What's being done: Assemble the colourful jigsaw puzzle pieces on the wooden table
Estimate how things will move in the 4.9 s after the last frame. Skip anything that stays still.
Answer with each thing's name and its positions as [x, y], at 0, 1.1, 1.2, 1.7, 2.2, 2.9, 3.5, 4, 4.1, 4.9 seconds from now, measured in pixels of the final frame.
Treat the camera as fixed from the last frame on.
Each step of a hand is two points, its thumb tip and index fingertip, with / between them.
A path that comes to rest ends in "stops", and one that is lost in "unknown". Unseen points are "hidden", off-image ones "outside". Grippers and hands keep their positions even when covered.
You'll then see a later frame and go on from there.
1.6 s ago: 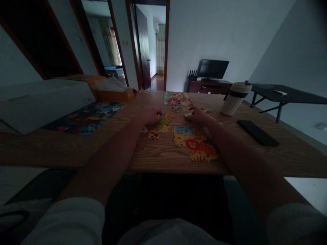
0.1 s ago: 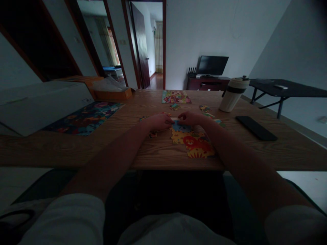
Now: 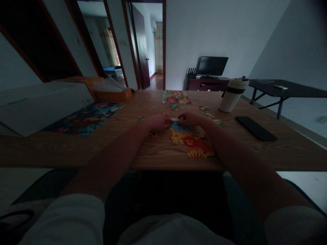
pale green and white puzzle piece: hidden [205, 117] [205, 117] [205, 117] [205, 114] [186, 118] [188, 123] [185, 122] stops
right hand: [178, 123]/[177, 120] [218, 112]/[215, 110] [217, 114]/[215, 112] [207, 123]/[207, 119] [204, 117]/[203, 112] [190, 116]/[189, 111] [190, 117]/[190, 114] unknown

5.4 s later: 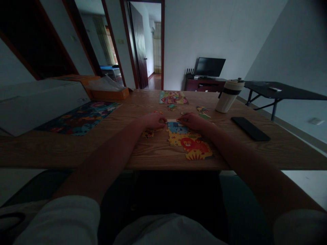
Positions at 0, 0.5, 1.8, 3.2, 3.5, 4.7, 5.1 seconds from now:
pale green and white puzzle piece: [180, 122] [180, 122] [195, 119] stops
teal and yellow puzzle piece: hidden hidden [144, 120] [144, 120] [144, 114] [159, 132] [162, 138]
left hand: [165, 126]/[166, 123] [168, 126]/[170, 123] [140, 117]/[138, 113] [140, 126]/[138, 122] [144, 120]/[143, 112] [159, 128]/[156, 125] [159, 133]/[157, 129]
right hand: [181, 122]/[176, 122] [180, 123]/[177, 121] [195, 121]/[194, 119] stops

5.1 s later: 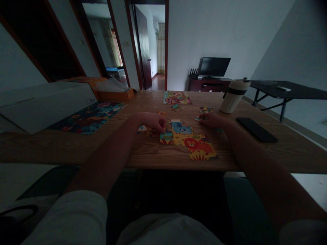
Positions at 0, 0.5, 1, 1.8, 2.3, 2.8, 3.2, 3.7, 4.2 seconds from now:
teal and yellow puzzle piece: [166, 138] [147, 112] hidden hidden hidden hidden [137, 114] stops
teal and green puzzle piece: [175, 106] [175, 106] [175, 106] [175, 106] [175, 107] [190, 107] [187, 116] [187, 117] [191, 113]
orange and blue-grey puzzle piece: [161, 115] [161, 115] [161, 115] [161, 115] [161, 115] [161, 115] [162, 116] [161, 110] [169, 115]
left hand: [163, 133]/[160, 129] [144, 111]/[145, 108] unknown
right hand: [199, 121]/[198, 119] [199, 121]/[199, 119] [200, 121]/[198, 120] [182, 115]/[182, 111] [175, 111]/[178, 108] [190, 111]/[193, 106] [190, 120]/[192, 114] [190, 121]/[191, 114] [190, 115]/[190, 112]

